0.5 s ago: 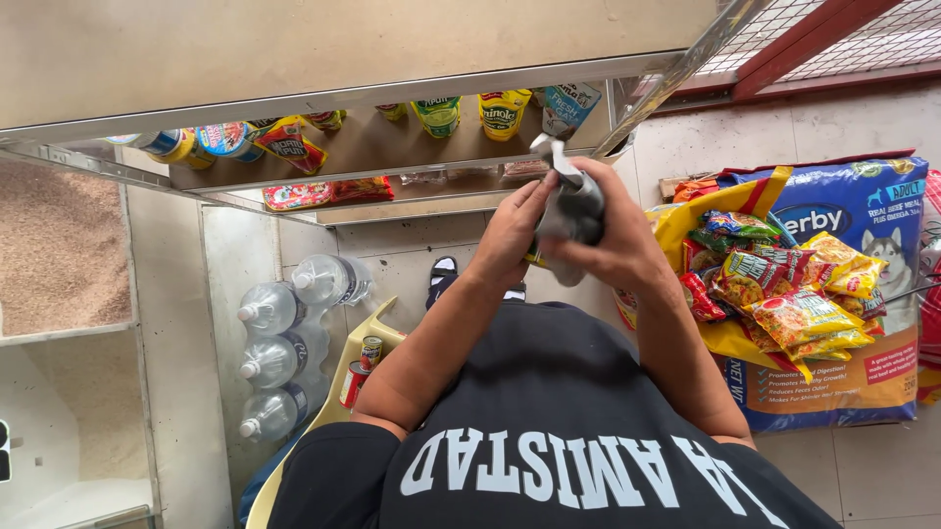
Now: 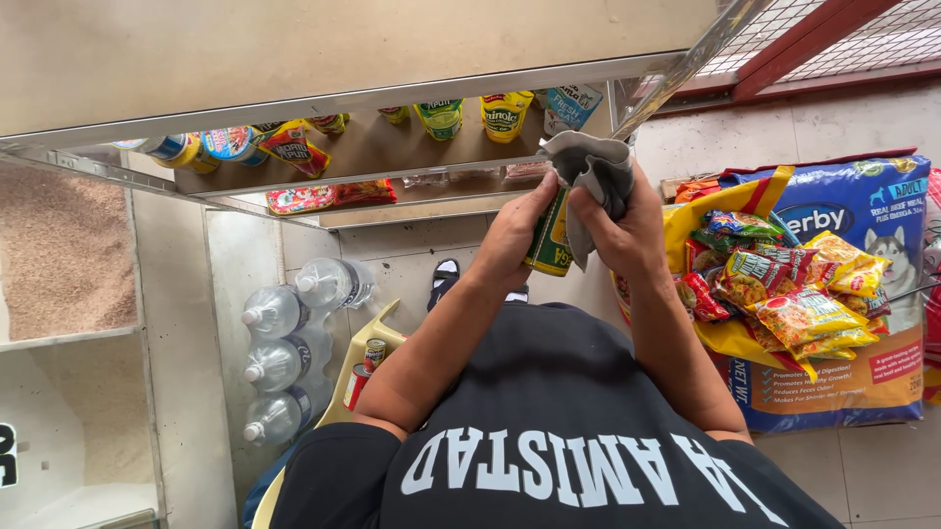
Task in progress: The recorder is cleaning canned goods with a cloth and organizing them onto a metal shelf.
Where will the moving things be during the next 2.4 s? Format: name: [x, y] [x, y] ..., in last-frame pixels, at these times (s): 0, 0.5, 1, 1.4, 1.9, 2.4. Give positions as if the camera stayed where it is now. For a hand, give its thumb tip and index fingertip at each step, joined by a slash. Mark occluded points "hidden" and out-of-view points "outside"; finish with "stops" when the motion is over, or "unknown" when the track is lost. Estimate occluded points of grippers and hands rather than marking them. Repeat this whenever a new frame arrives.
yellow and green sardine can: [554, 235] [553, 229] [537, 213] [546, 254] [541, 210] [540, 225]
gray cleaning cloth: [593, 179] [581, 190] [619, 169] [579, 208] [666, 194] [592, 232]
left hand: [551, 172]/[572, 197] [558, 167]/[576, 191] [506, 154]/[551, 178] [537, 179]/[562, 211] [580, 244]/[560, 176] [583, 249]/[571, 186]
right hand: [562, 208]/[576, 162] [537, 239]/[584, 149] [593, 214]/[611, 177] [534, 236]/[574, 164] [682, 188]/[679, 201] [567, 267]/[566, 228]

